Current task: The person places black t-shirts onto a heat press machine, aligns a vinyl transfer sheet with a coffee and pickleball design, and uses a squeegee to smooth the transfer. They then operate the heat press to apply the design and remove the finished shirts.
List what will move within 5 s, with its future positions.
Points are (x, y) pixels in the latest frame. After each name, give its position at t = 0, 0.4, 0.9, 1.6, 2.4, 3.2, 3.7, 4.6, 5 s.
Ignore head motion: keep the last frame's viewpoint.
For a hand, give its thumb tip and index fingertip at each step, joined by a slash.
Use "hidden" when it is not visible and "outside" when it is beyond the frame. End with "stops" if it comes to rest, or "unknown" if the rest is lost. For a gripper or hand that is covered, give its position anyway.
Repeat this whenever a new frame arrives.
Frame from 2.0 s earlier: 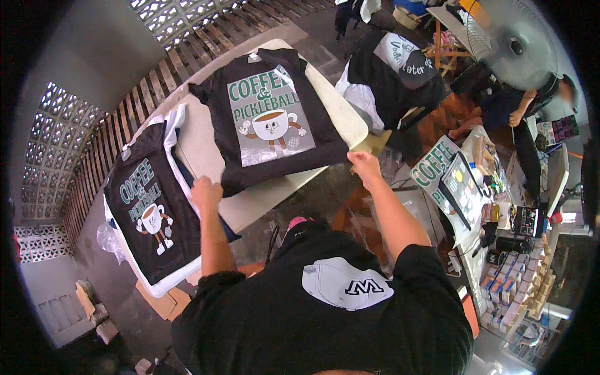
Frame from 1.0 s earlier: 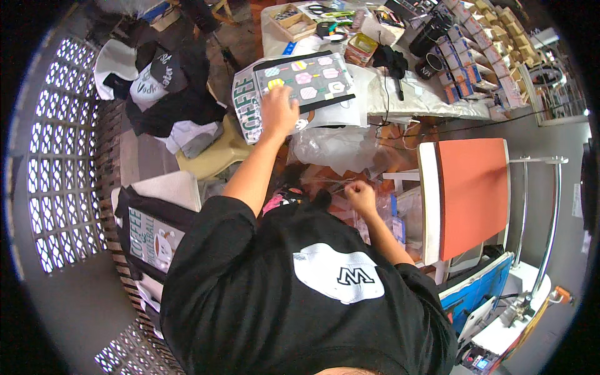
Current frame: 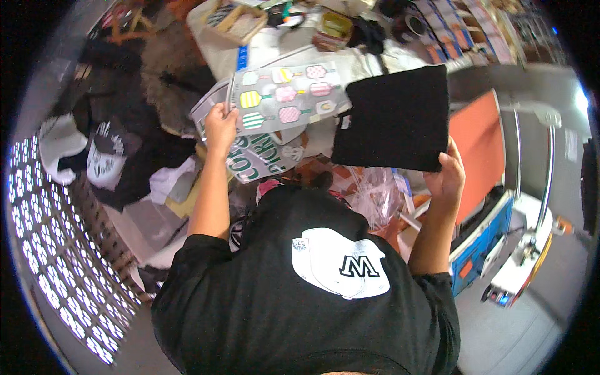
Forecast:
transfer sheet with pastel paddles: (286, 96) (297, 80) stops
plain black t-shirt: (394, 117) (422, 198) (381, 253) (359, 267) (412, 211) (468, 172) (446, 162) (441, 168) (441, 168)
left hand: (235, 110)/(232, 104) (393, 173)/(392, 164) (383, 268)/(396, 263) (361, 267)/(370, 258) (408, 148)/(413, 149) (486, 102)/(484, 93) (439, 96)/(429, 99) (397, 75)/(390, 81) (448, 101)/(446, 99)
right hand: (443, 158)/(435, 134) (416, 256)/(413, 243) (383, 272)/(387, 267) (369, 308)/(369, 306) (419, 259)/(421, 257) (496, 208)/(500, 209) (449, 219)/(445, 215) (477, 258)/(476, 261) (477, 271)/(476, 274)

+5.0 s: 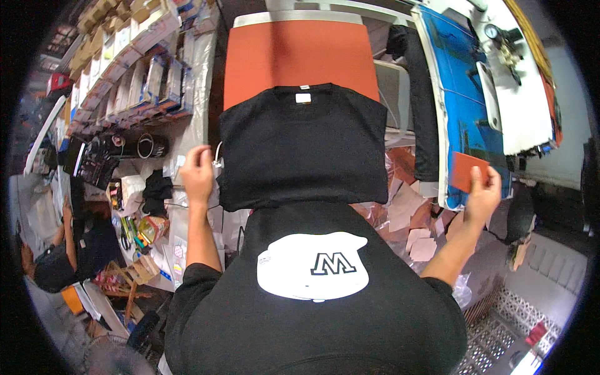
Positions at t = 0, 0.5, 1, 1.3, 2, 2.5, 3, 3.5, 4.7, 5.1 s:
small orange pad: (468, 172) (277, 96) hidden hidden hidden hidden hidden hidden hidden hidden
left hand: (206, 151)/(207, 148) (263, 90)/(266, 84) (301, 79)/(302, 77) (289, 90)/(288, 81) (286, 86)/(284, 78) (258, 91)/(258, 84) (92, 76)/(91, 75) (95, 65)/(92, 65) (284, 113)/(283, 107) (296, 90)/(299, 86)
right hand: (472, 165)/(478, 163) (318, 95)/(321, 87) (317, 95)/(320, 87) (315, 89)/(317, 81) (320, 85)/(324, 79) (292, 115)/(302, 92) (295, 111)/(306, 93) (297, 114)/(306, 96) (314, 112)/(318, 117) (311, 120)/(314, 107)

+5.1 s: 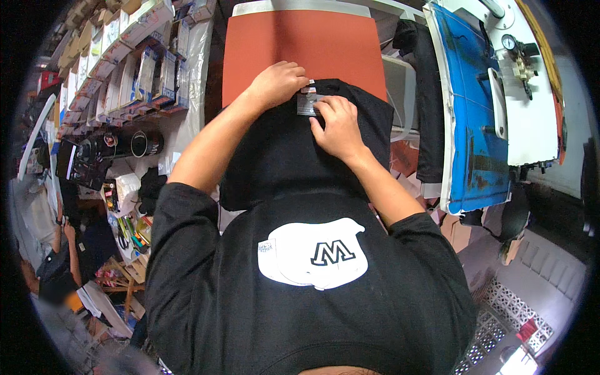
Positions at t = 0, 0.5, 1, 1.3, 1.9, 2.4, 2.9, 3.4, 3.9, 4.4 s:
left hand: (299, 86)/(302, 81) (301, 85)/(301, 81) (285, 61)/(284, 57) (290, 82)/(290, 79) (290, 84)/(297, 80) (286, 103)/(285, 98) (290, 121)/(298, 96) (292, 124)/(306, 107) stops
right hand: (315, 119)/(318, 105) (311, 118)/(316, 104) (302, 113)/(309, 92) (298, 107)/(308, 87) (298, 105)/(308, 86) (322, 108)/(326, 95) (331, 120)/(333, 112) (317, 106)/(320, 86) (317, 128)/(318, 109) (317, 127)/(319, 109)

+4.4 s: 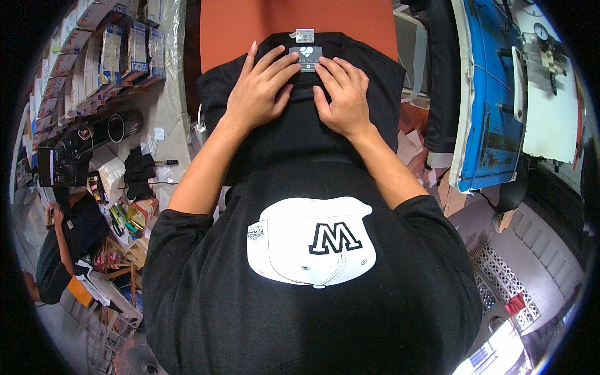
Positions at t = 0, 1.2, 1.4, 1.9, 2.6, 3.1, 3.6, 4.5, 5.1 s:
blue heat press head: (502, 89) (502, 89) (504, 92) (466, 113) (392, 172) (377, 232) stops
black t-shirt with coffee print: hidden hidden hidden hidden (510, 191) (485, 102) (516, 196) (415, 346) (423, 310)
left hand: (289, 85)/(299, 66) (178, 133)/(178, 131) (191, 132)/(193, 126) (194, 169)/(191, 164) (236, 223)/(238, 221) (417, 130)/(415, 130) (442, 217)/(446, 203) (442, 338)/(439, 339) (446, 330)/(446, 329)
right hand: (318, 89)/(319, 68) (528, 147)/(525, 151) (530, 141)/(525, 147) (485, 140)/(498, 141) (377, 155)/(469, 125) (491, 136)/(489, 136) (559, 141)/(561, 123) (380, 359)/(378, 356) (387, 364)/(385, 362)

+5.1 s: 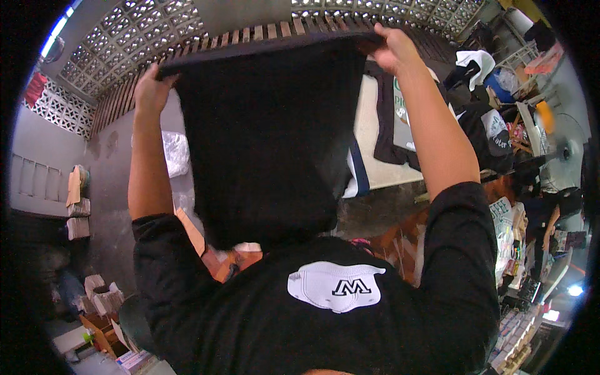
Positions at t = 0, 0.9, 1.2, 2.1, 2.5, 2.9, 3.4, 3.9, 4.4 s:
blue heat press head: (481, 357) (481, 357) (481, 357) (481, 357) (478, 355) (472, 355) (478, 364) (471, 367) (469, 367)
black t-shirt with coffee print: (267, 136) (284, 124) (286, 116) hidden hidden hidden hidden hidden hidden
left hand: (162, 62)/(158, 62) (214, 177)/(205, 176) (355, 171)/(360, 159) (410, 142)/(405, 131) (430, 226)/(426, 226) (417, 192)/(413, 188) (434, 262)/(433, 252) (427, 271)/(424, 264) (433, 265)/(429, 250)
right hand: (378, 17)/(368, 17) (346, 175)/(349, 180) (381, 213)/(380, 209) (472, 321)/(472, 322) (480, 365)/(483, 371) (479, 366)/outside (485, 361)/(477, 367) stops

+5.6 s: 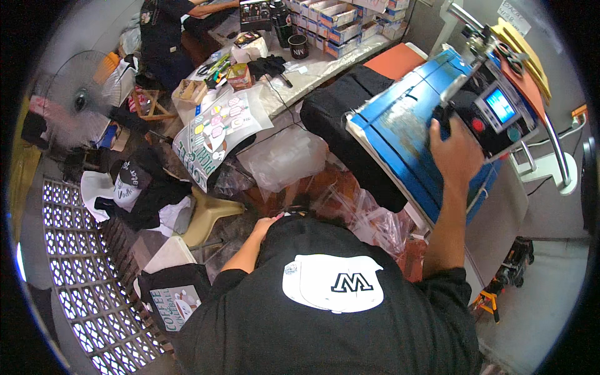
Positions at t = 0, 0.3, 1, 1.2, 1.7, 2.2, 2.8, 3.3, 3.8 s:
plain black t-shirt: (342, 127) (342, 127) (380, 117) (387, 130) (391, 139) (391, 139) (379, 124) (378, 119) (383, 102)
small orange pad: hidden hidden hidden hidden (447, 88) (493, 218) stops
blue heat press head: (441, 131) (464, 158) (503, 214) (504, 215) (499, 213) (505, 217) (510, 182) stops
left hand: (279, 215)/(277, 224) (289, 153)/(288, 155) (393, 85)/(394, 85) (401, 96)/(401, 94) (448, 88)/(447, 88) (404, 119)/(397, 122) (361, 64)/(362, 62) (350, 63)/(358, 58) (329, 33)/(330, 37)
right hand: (438, 121)/(450, 123) (483, 173)/(493, 179) (512, 254)/(513, 266) (511, 258)/(513, 267) (510, 245)/(516, 256) (511, 246)/(514, 256) (444, 153)/(447, 156) (453, 167)/(454, 163) (470, 179)/(472, 181)

